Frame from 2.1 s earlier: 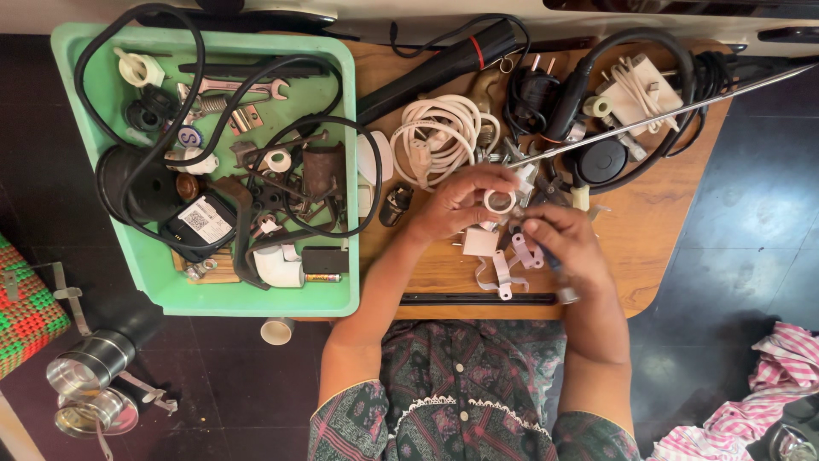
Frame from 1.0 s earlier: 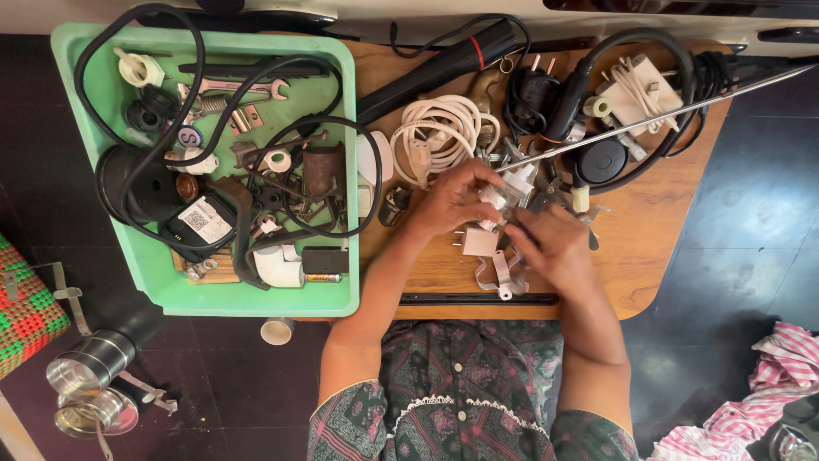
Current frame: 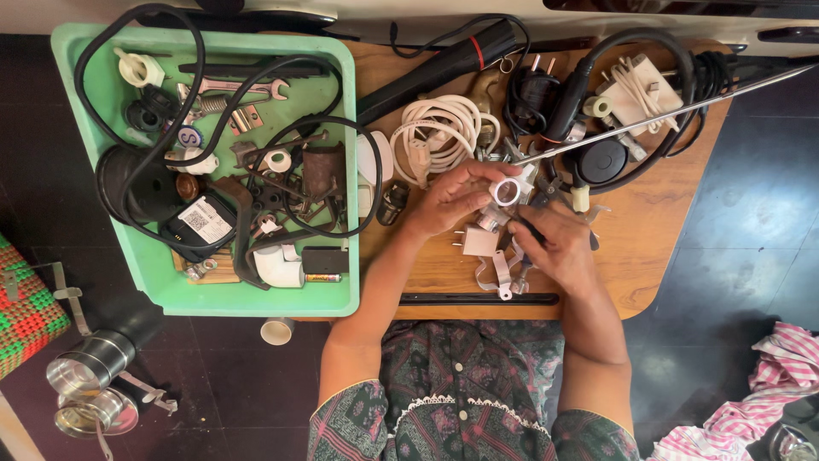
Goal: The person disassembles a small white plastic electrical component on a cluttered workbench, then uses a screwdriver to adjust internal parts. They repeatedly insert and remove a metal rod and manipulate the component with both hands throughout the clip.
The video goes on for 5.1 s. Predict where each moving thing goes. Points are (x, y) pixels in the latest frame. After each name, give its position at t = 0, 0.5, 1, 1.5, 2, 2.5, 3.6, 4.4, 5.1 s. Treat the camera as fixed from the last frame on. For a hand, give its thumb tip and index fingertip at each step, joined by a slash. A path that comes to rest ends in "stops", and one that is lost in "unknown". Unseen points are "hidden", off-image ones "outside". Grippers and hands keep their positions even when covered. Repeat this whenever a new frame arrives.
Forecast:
silver metal ring fitting: (507, 192) (490, 202) (499, 189) (500, 204) (500, 202) (499, 196) (495, 190) (502, 189) (500, 183)
Y-shaped socket wrench: (544, 234) (538, 243) (541, 233) (544, 248) (561, 230) (544, 240) (545, 232) (545, 232) (559, 237)
left hand: (488, 200)/(500, 181) (493, 200)/(506, 192) (498, 207)/(505, 167) (490, 226)/(501, 195) (510, 222)/(516, 190) (501, 221)/(506, 174) (507, 208)/(503, 181) (512, 212)/(520, 194) (499, 202)/(503, 166)
right hand: (510, 225)/(519, 208) (512, 234)/(515, 221) (516, 224)/(525, 209) (523, 233)/(514, 227) (526, 219)/(537, 200) (520, 229)/(527, 215) (519, 222)/(528, 210) (517, 225)/(526, 210) (542, 222)/(538, 216)

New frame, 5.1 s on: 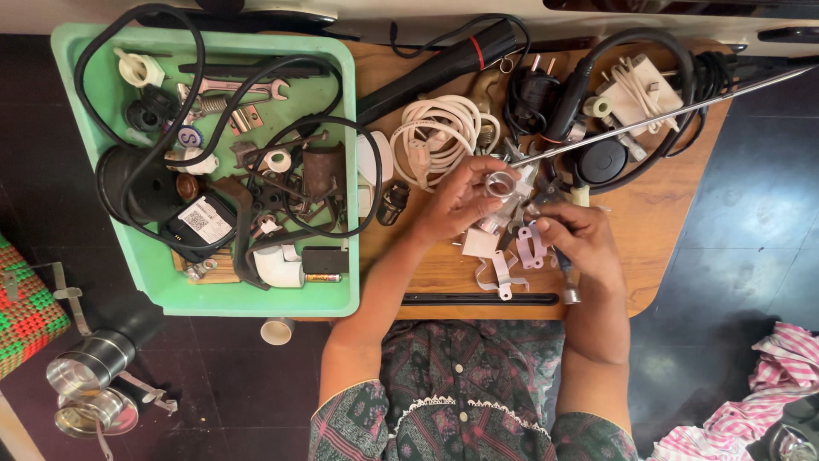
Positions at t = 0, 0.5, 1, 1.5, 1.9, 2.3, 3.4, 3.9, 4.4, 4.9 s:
silver metal ring fitting: (499, 184) (504, 194) (494, 201) (491, 199) (493, 208) (492, 200) (496, 191) stops
Y-shaped socket wrench: (558, 238) (550, 233) (563, 220) (554, 218) (561, 223) (554, 221) stops
left hand: (498, 203)/(502, 168) (505, 210)/(514, 177) (502, 205)/(507, 189) (492, 190)/(500, 186) (500, 208)/(510, 201) (497, 196)/(504, 183) (501, 203)/(510, 186) (498, 207)/(497, 190) (491, 203)/(491, 186) (499, 203)/(509, 206)
right hand: (542, 224)/(537, 218) (528, 227)/(533, 210) (523, 215)/(526, 198) (517, 223)/(524, 203) (522, 221)/(527, 206) (515, 225)/(523, 207) (517, 212)/(525, 196) (520, 208)/(529, 191) stops

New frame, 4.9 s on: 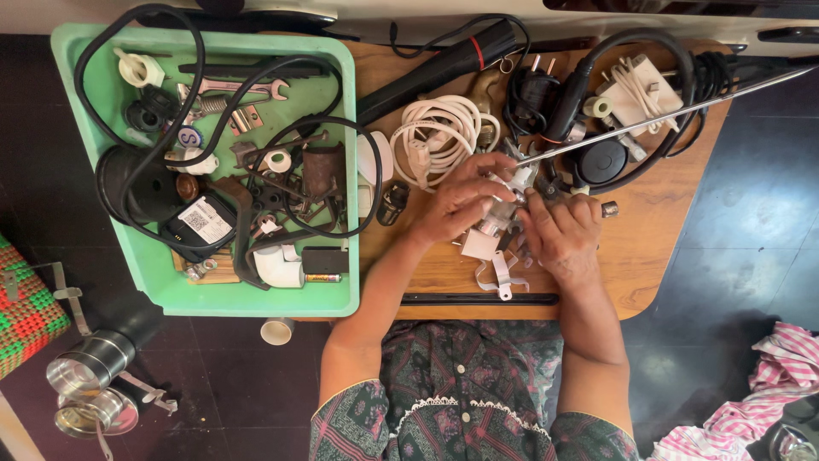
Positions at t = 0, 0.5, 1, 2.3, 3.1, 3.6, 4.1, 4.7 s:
Y-shaped socket wrench: (558, 215) (554, 217) (555, 215) (554, 213) (554, 212) (546, 227) (547, 225) (553, 238)
left hand: (499, 202)/(510, 205) (497, 201)/(505, 179) (501, 204)/(507, 165) (499, 213)/(517, 170) (499, 203)/(510, 182) (494, 187)/(510, 181) (496, 205)/(496, 179) (472, 180)/(476, 153)
right hand: (521, 207)/(531, 190) (516, 210)/(522, 194) (523, 209)/(532, 194) (520, 201)/(528, 187) (520, 199)/(528, 185) (513, 216)/(520, 204) (511, 217)/(518, 205) (532, 238)/(532, 223)

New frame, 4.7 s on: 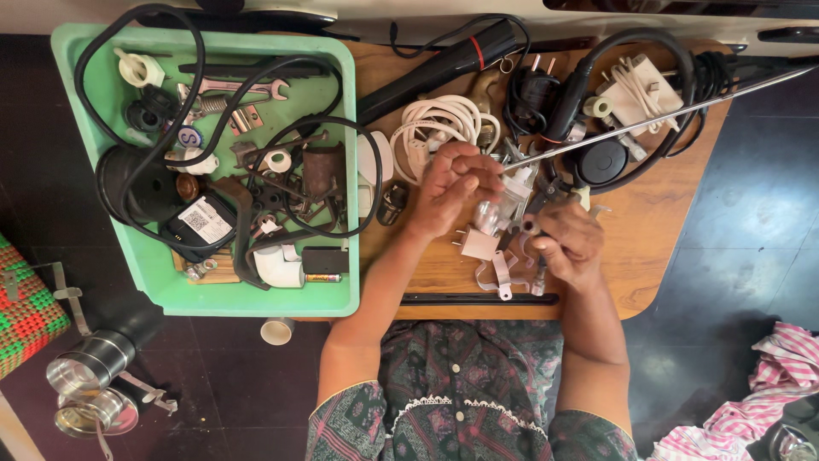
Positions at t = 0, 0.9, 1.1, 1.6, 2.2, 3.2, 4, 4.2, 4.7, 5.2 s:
silver metal ring fitting: (488, 199) (475, 208) (480, 216) (494, 172) (500, 186) (496, 183) (458, 173) (466, 179) (452, 174) (458, 177)
Y-shaped socket wrench: (553, 238) (561, 227) (559, 222) (552, 222) (542, 228) (551, 225) (528, 226) (494, 216) (489, 204) (489, 204)
long thin metal rod: (657, 119) (657, 119) (657, 119) (657, 119) (657, 119) (657, 119) (657, 119) (657, 119) (657, 119) (617, 180)
left hand: (472, 181)/(476, 154) (478, 217)/(471, 196) (482, 226)/(476, 204) (499, 176)/(505, 159) (506, 186)/(514, 175) (500, 184)/(510, 177) (445, 180)/(465, 160) (457, 185)/(476, 165) (436, 180)/(460, 160) (446, 176)/(470, 164)
right hand: (532, 238)/(532, 223) (542, 218)/(552, 203) (540, 210)/(549, 198) (527, 212)/(537, 197) (517, 220)/(524, 207) (518, 220)/(527, 202) (516, 240)/(493, 209) (485, 248)/(467, 214) (547, 178)/(538, 153) (566, 177)/(554, 161)

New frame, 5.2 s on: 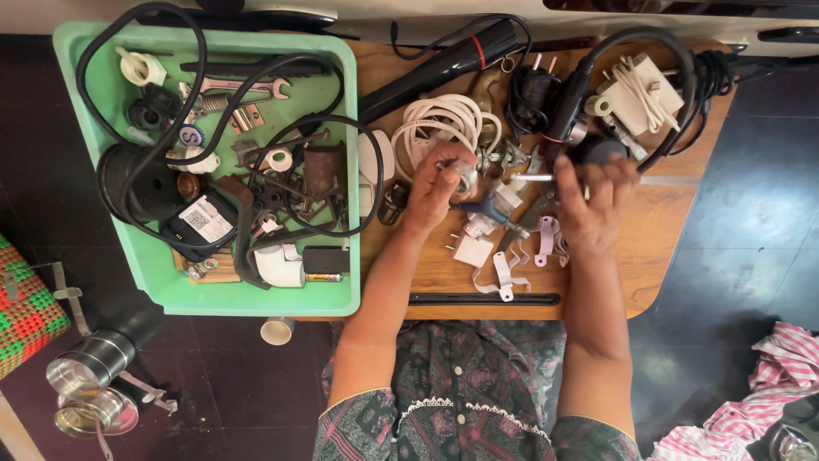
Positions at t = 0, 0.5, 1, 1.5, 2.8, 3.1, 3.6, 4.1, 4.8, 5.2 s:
silver metal ring fitting: (461, 175) (459, 172) (466, 173) (493, 187) (489, 174) stops
long thin metal rod: (621, 179) (591, 223) (594, 228) (584, 239) (611, 225) (601, 233) (609, 230) (602, 232) (607, 236) (597, 234)
left hand: (449, 175)/(473, 163) (453, 164)/(470, 156) (472, 167)/(479, 157) (507, 193)/(509, 174) (498, 165)/(496, 155) (501, 170)/(508, 159) (501, 175)/(507, 166) (500, 172)/(507, 159) stops
right hand: (569, 176)/(557, 159) (549, 213)/(529, 189) (541, 211)/(530, 187) (521, 215)/(524, 202) (528, 192)/(530, 185) (523, 202)/(526, 190) (530, 200)/(532, 195) (533, 204)/(530, 192) (533, 205)/(533, 191) (538, 205)/(536, 198)

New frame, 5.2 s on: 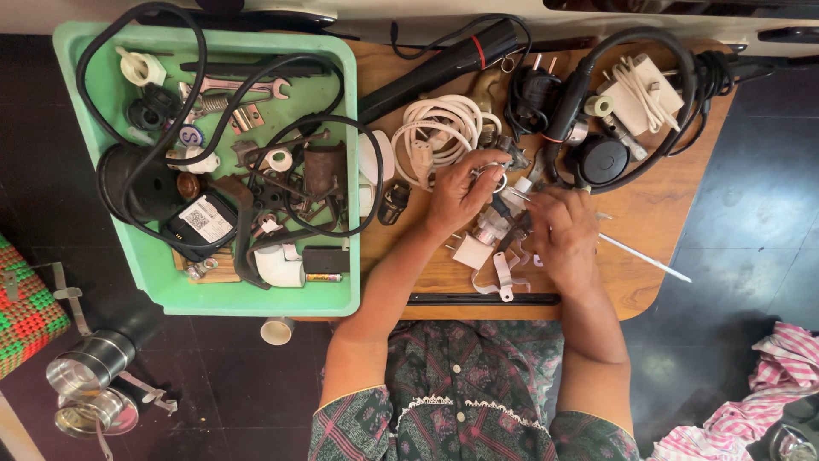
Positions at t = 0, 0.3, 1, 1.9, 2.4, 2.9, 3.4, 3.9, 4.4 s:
silver metal ring fitting: (491, 178) (492, 177) (469, 167) (474, 165) (478, 167) (471, 164) (474, 166) stops
long thin metal rod: (596, 233) (583, 229) (582, 212) (591, 222) (583, 220) (594, 225) (599, 219) (595, 224) (589, 228)
left hand: (500, 170)/(506, 157) (500, 170)/(506, 157) (496, 176)/(485, 150) (474, 160)/(490, 149) (478, 165)/(493, 150) (466, 159)/(484, 149) (474, 161)/(489, 150) (482, 163)/(495, 150) (482, 164)/(492, 151)
right hand: (537, 205)/(535, 197) (530, 201)/(535, 194) (526, 196)/(536, 179) (537, 202)/(539, 185) (543, 204)/(552, 199) (539, 205)/(542, 191) (544, 200)/(546, 189) (536, 204)/(539, 185) (540, 203)/(547, 196)

